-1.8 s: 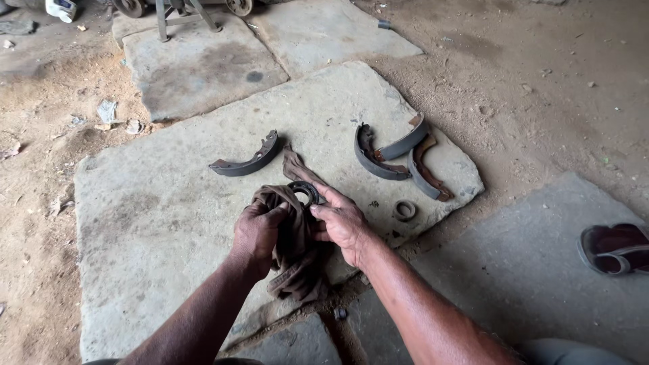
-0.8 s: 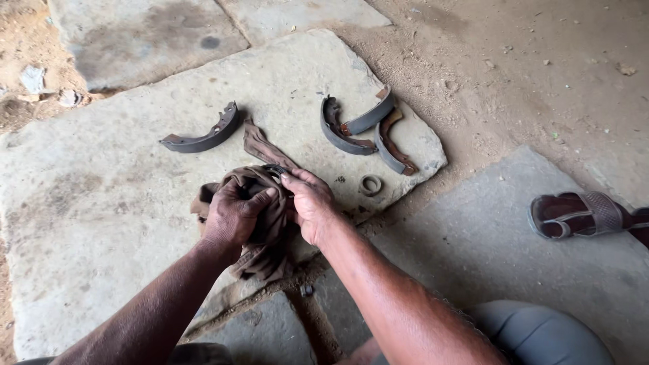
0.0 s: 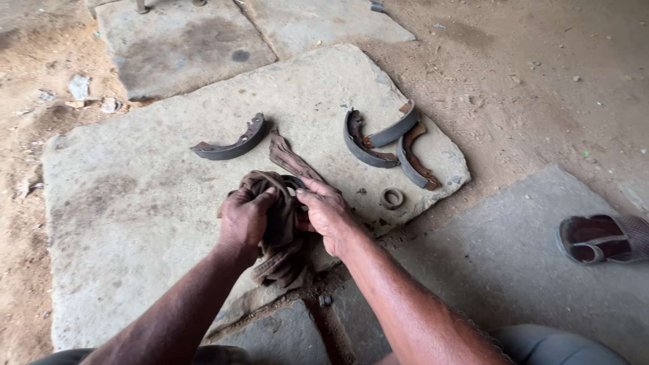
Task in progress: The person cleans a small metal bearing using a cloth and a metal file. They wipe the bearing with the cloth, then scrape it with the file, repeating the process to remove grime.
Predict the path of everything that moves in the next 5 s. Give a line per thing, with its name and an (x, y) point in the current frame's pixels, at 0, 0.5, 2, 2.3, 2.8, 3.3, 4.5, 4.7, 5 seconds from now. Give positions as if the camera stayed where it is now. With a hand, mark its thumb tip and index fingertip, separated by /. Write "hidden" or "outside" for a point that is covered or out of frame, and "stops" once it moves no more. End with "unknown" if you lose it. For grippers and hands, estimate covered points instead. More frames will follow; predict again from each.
brown cloth rag: (280, 228) (276, 226) (269, 236) (258, 237) (258, 237) (271, 242) (224, 180) (237, 162) (240, 175)
left hand: (274, 190)/(279, 181) (271, 189)/(274, 182) (259, 189)/(268, 194) (258, 193)/(261, 182) (249, 192)/(250, 193) (296, 221)/(269, 191) (183, 145)/(223, 149) (206, 143)/(251, 138) (201, 157)/(245, 170)
right hand: (299, 191)/(293, 181) (293, 192)/(289, 179) (306, 185)/(300, 181) (289, 185)/(283, 179) (296, 186)/(287, 185) (277, 191)/(275, 188) (203, 196)/(226, 165) (199, 182)/(237, 148) (217, 169)/(247, 153)

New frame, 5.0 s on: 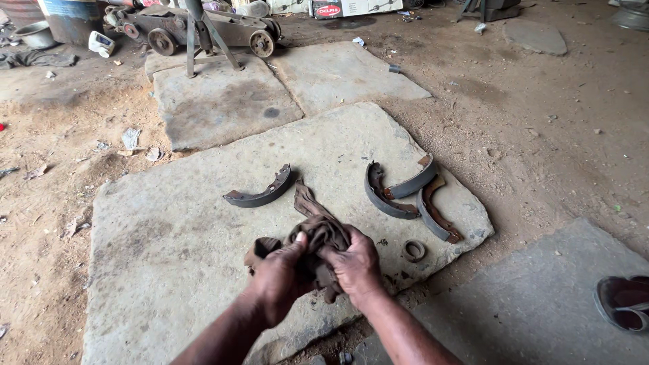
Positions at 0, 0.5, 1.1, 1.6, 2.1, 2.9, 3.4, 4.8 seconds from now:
small metal ball bearing: hidden (281, 240) (327, 233) (284, 268) (256, 279) (208, 281) (196, 268) (212, 221)
brown cloth rag: (316, 246) (260, 271) (280, 258) (146, 198) (195, 249) stops
long flat metal file: hidden (368, 311) hidden hidden (337, 305) (221, 277) (196, 264) (213, 208)
left hand: (297, 236)/(317, 242) (249, 227)/(282, 230) (264, 210)/(299, 216) (141, 171)/(140, 169) (196, 218)/(179, 224) (205, 304)/(193, 263) (193, 288)/(178, 258) (208, 242)/(193, 185)
right hand: (310, 246)/(320, 232) (266, 281)/(271, 275) (310, 241)/(323, 231) (270, 283)/(281, 254) (308, 286)/(322, 263) (221, 284)/(228, 265) (199, 267)/(208, 262) (215, 216)/(226, 209)

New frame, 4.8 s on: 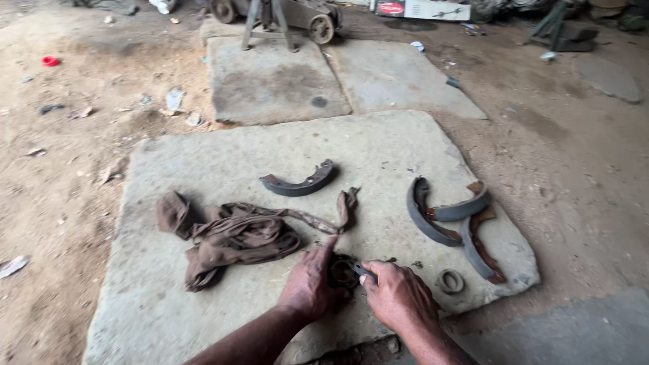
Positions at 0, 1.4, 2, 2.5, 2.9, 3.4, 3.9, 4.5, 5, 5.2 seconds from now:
small metal ball bearing: (344, 272) (308, 273) (305, 270) (307, 268) (310, 268) (316, 273) (310, 271) stops
brown cloth rag: (241, 238) (241, 238) (241, 238) (241, 238) (241, 238) (241, 238) (241, 238) (241, 238) (175, 220) (198, 210)
long flat metal file: (365, 272) (311, 276) (305, 271) (303, 266) (306, 264) (320, 273) (307, 269) (316, 268) (310, 253) (311, 252)
left hand: (347, 297)/(336, 235) (299, 291)/(278, 261) (291, 283)/(274, 251) (291, 291)/(277, 253) (300, 289)/(287, 255) (307, 299)/(286, 260) (294, 292)/(272, 255) (299, 283)/(277, 236) (225, 203)/(221, 207) (250, 205)/(253, 203)
right hand: (367, 281)/(370, 270) (308, 285)/(321, 282) (299, 277)/(316, 275) (302, 272)/(314, 269) (305, 270)/(314, 261) (318, 281)/(330, 271) (305, 276)/(318, 270) (306, 277)/(320, 261) (303, 264)/(314, 250) (278, 243)/(276, 233)

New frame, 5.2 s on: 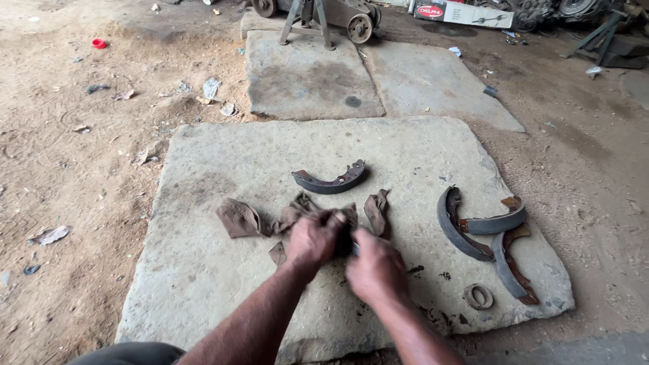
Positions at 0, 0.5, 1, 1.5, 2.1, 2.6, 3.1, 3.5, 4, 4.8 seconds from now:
brown cloth rag: (294, 221) (265, 209) (259, 230) stops
long flat metal file: (390, 270) (392, 266) (376, 294) (379, 296) (381, 284) (381, 285) (374, 283) (372, 283) (386, 287) (381, 282)
left hand: (335, 218)/(333, 215) (284, 190)/(247, 161) (361, 306)/(343, 254) (363, 305)/(347, 261) (368, 302)/(354, 262) (372, 310)/(349, 240) (365, 300)/(350, 238) (361, 298)/(351, 238) (353, 312)/(338, 241) (363, 305)/(352, 260)
right hand: (360, 258)/(356, 247) (389, 276)/(394, 255) (371, 308)/(382, 292) (369, 305)/(384, 294) (375, 297)/(386, 281) (375, 295)/(383, 275) (370, 298)/(377, 278) (367, 295)/(376, 274) (378, 303)/(387, 281) (376, 295)/(381, 274)

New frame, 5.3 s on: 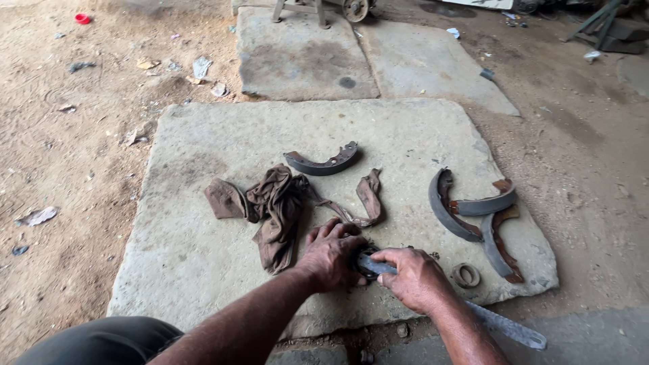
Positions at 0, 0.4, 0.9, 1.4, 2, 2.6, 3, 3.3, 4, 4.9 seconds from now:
small metal ball bearing: (366, 261) (362, 265) (369, 261) (361, 264) (355, 277) (355, 277) (355, 277) (359, 274) (364, 264) (363, 262)
brown cloth rag: (277, 209) (277, 209) (277, 209) (277, 209) (288, 223) (325, 217) (284, 214) (313, 216) stops
long flat metal file: (446, 298) (389, 269) (392, 264) (451, 308) (386, 259) (356, 246) (452, 329) (456, 315) (443, 227) (450, 262)
left hand: (362, 289)/(365, 241) (365, 296)/(349, 238) (368, 287)/(363, 240) (360, 292)/(364, 245) (272, 197)/(263, 194) (302, 207)/(311, 195) (310, 245)/(298, 212) (354, 304)/(341, 251) (364, 290)/(353, 246) (366, 290)/(353, 247)
right hand: (380, 282)/(375, 259) (386, 283)/(390, 264) (387, 276)/(390, 257) (380, 293)/(375, 275) (383, 273)/(397, 253) (358, 266)/(361, 248) (382, 286)/(386, 258) (379, 292)/(384, 273) (397, 255)/(384, 261) (389, 268)/(380, 266)

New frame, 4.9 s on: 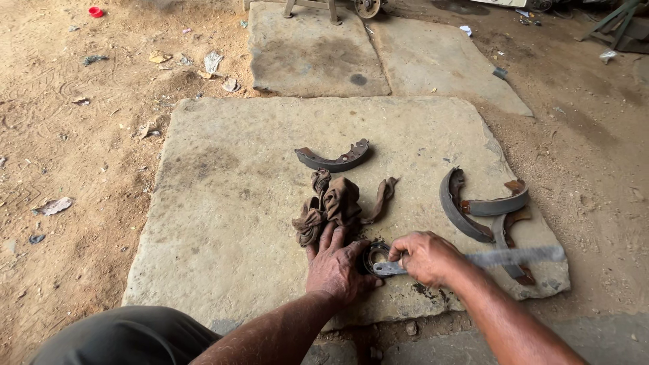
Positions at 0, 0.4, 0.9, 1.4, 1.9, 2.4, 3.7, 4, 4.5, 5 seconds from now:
small metal ball bearing: (377, 259) (372, 257) (367, 261) (365, 263) hidden hidden hidden hidden hidden hidden
brown cloth rag: (333, 207) (333, 207) (333, 207) (309, 206) (353, 261) (353, 257) (279, 256) stops
long flat metal file: (469, 261) (377, 270) (406, 307) (405, 302) (404, 331) (410, 343) (417, 251) (475, 287) (466, 232) (457, 247)
left hand: (381, 287)/(367, 243) (375, 281)/(358, 245) (358, 285)/(352, 237) (294, 217)/(294, 207) (365, 228)/(366, 216) (366, 222)/(358, 207) (372, 289)/(377, 253) (370, 291)/(370, 239) (368, 286)/(370, 230) (370, 284)/(368, 231)
right hand: (404, 266)/(394, 263) (386, 276)/(381, 268) (394, 269)/(393, 264) (395, 265)/(392, 261) (377, 264)/(370, 262) (361, 252)/(361, 252) (415, 261)/(418, 253) (401, 275)/(396, 275) (406, 259)/(388, 258) (390, 267)/(378, 258)

